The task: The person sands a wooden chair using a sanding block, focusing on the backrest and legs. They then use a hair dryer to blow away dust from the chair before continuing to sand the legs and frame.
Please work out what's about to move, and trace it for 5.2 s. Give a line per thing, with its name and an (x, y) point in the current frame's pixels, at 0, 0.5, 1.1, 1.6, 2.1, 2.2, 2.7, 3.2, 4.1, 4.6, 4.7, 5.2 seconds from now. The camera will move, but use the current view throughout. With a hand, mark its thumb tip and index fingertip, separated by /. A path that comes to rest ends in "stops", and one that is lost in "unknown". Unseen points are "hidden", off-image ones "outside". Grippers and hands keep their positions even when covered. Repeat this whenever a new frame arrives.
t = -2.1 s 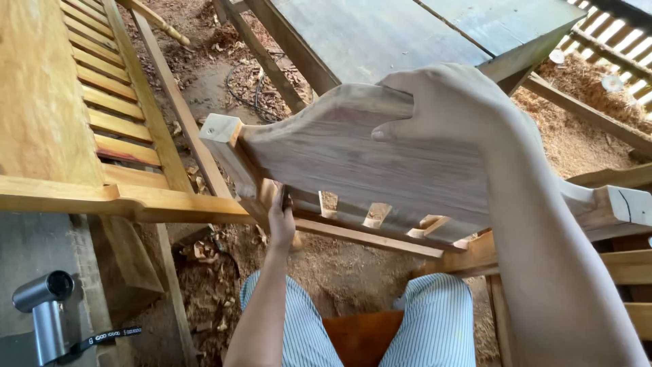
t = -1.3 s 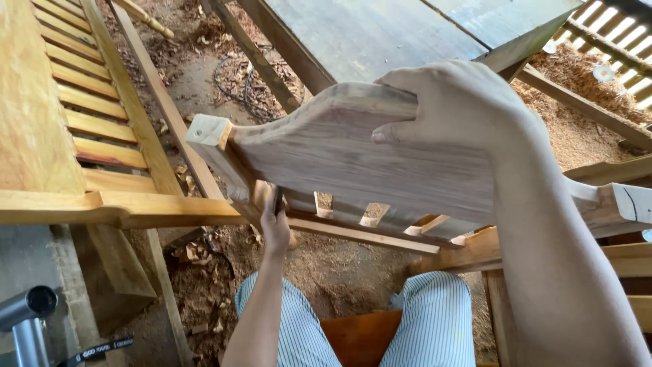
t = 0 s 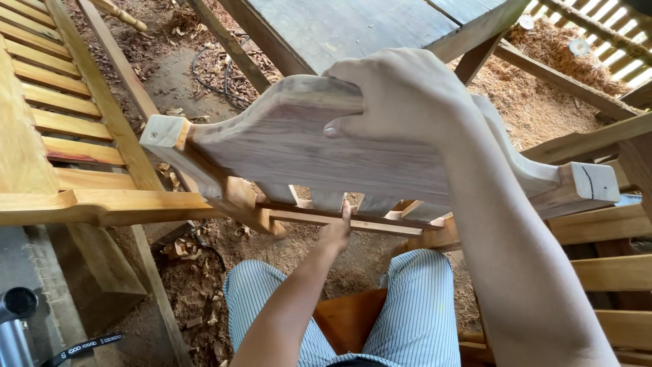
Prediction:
unfinished wooden chair back frame: (359, 173) (358, 170) (360, 169) (361, 171) (365, 163) (364, 166) (369, 161) (369, 159) (337, 169) (371, 171) (370, 168) (365, 171)
dark gray sanding block: (345, 212) (342, 219) (345, 238) (308, 252) (295, 177) (310, 152) (322, 107) (330, 104) (591, 68) (607, 142) (600, 139) (563, 142)
left hand: (349, 225)/(348, 216) (341, 235)/(348, 204) (339, 241)/(346, 239) (304, 255)/(301, 232) (290, 177)/(283, 175) (293, 149)/(285, 148) (313, 108)/(301, 99) (145, 113)/(154, 95) (115, 123)/(129, 127) (101, 127)/(137, 123) (93, 129)/(131, 121) (93, 129)/(136, 127)
right hand: (329, 137)/(334, 87) (326, 135)/(330, 78) (327, 132)/(331, 73) (326, 119)/(344, 55) (327, 118)/(341, 39) (331, 120)/(333, 44) (343, 130)/(355, 101) (351, 113)/(358, 96) (583, 103)/(582, 86) (591, 161)/(582, 156) (582, 160)/(575, 154) (554, 174)/(550, 157)

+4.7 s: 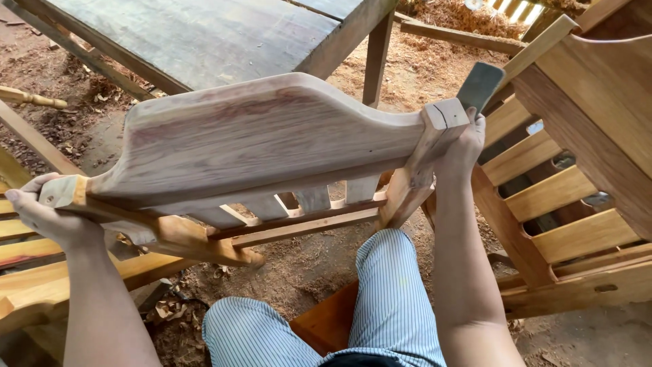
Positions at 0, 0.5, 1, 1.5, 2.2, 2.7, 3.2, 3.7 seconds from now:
unfinished wooden chair back frame: (282, 171) (284, 175) (277, 173) (274, 168) (275, 176) (268, 184) (274, 178) (275, 176)
dark gray sanding block: (479, 89) (459, 100) (456, 86) (451, 70) (457, 76) (456, 80) (459, 86) (466, 81)
left hand: (10, 204)/(51, 187) (10, 204)/(59, 192) (10, 207)/(56, 195) (22, 222)/(63, 210) (27, 230)/(70, 216) (20, 240)/(62, 226) (38, 209)/(77, 197) (33, 225)/(73, 210)
right hand: (472, 111)/(464, 108) (462, 131)/(454, 117) (458, 115)/(449, 99) (459, 93)/(443, 80) (459, 101)/(439, 89) (448, 105)/(435, 95) (450, 109)/(441, 98) (454, 110)/(452, 92)

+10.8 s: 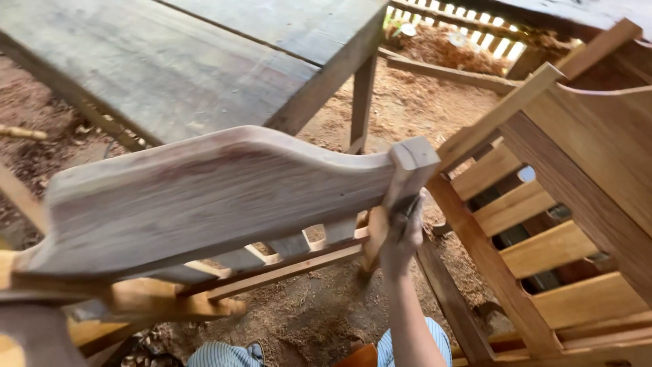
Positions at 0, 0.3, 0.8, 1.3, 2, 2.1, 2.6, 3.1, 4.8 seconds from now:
unfinished wooden chair back frame: (244, 226) (221, 241) (253, 218) (198, 207) (192, 206) (193, 206) (184, 205) (240, 187) hidden
dark gray sanding block: (410, 207) (397, 199) (384, 155) (277, 73) (293, 56) (293, 54) (280, 50) (292, 100) (95, 205)
right hand: (400, 211)/(403, 196) (400, 203)/(402, 181) (388, 156)/(388, 142) (284, 62)/(282, 72) (289, 58)/(293, 62) (289, 57)/(293, 60) (278, 55)/(279, 57) (289, 103)/(292, 110) unknown

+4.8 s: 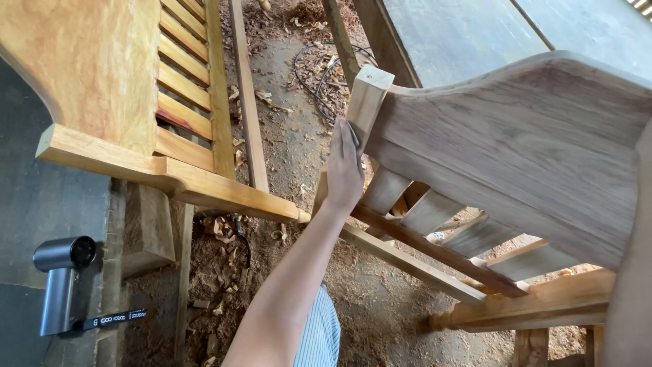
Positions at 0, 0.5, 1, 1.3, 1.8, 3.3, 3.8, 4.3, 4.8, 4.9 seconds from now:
unfinished wooden chair back frame: hidden (470, 184) (459, 180) (455, 183) (453, 181) hidden hidden hidden (424, 268) (424, 268)
dark gray sanding block: (352, 136) (357, 104) (361, 70) (350, 76) (348, 71) (261, 319) (246, 325) (257, 325) (298, 337) (294, 338)
left hand: (358, 145)/(343, 119) (346, 79)/(345, 57) (371, 75)/(357, 70) (365, 77)/(345, 61) (358, 89)/(343, 56) (257, 322)/(254, 326) (245, 327)/(244, 321) (255, 328)/(252, 324) (297, 341)/(294, 342) (288, 345)/(281, 335)

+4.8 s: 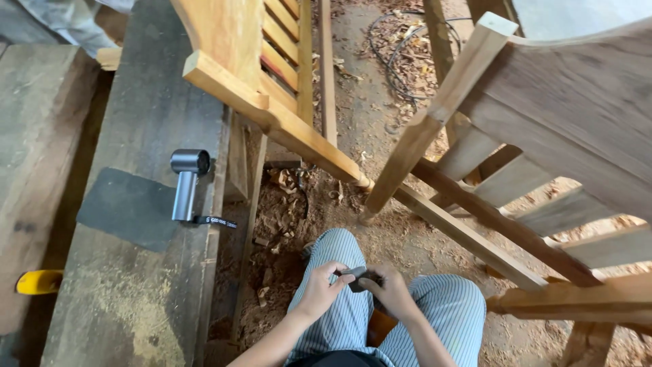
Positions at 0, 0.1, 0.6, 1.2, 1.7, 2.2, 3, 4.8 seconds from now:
dark gray sanding block: (354, 276) (348, 278) (391, 283) (373, 303) (416, 244) (534, 140) (417, 144) hidden
small metallic gray hair dryer: (187, 180) (187, 180) (187, 180) (187, 180) (184, 203) (202, 204) (212, 104) (331, 57)
left hand: (354, 277)/(350, 279) (344, 281)/(337, 274) (268, 304)/(266, 313) (209, 257)/(183, 245) (221, 263)/(203, 251) (230, 262)/(215, 250) (249, 196)/(244, 172) (314, 130)/(321, 109)
right hand: (362, 286)/(361, 265) (355, 285)/(354, 281) (389, 283)/(391, 281) (372, 301)/(376, 297) (416, 245)/(419, 246) (531, 149)/(535, 159) (419, 146)/(423, 152) unknown

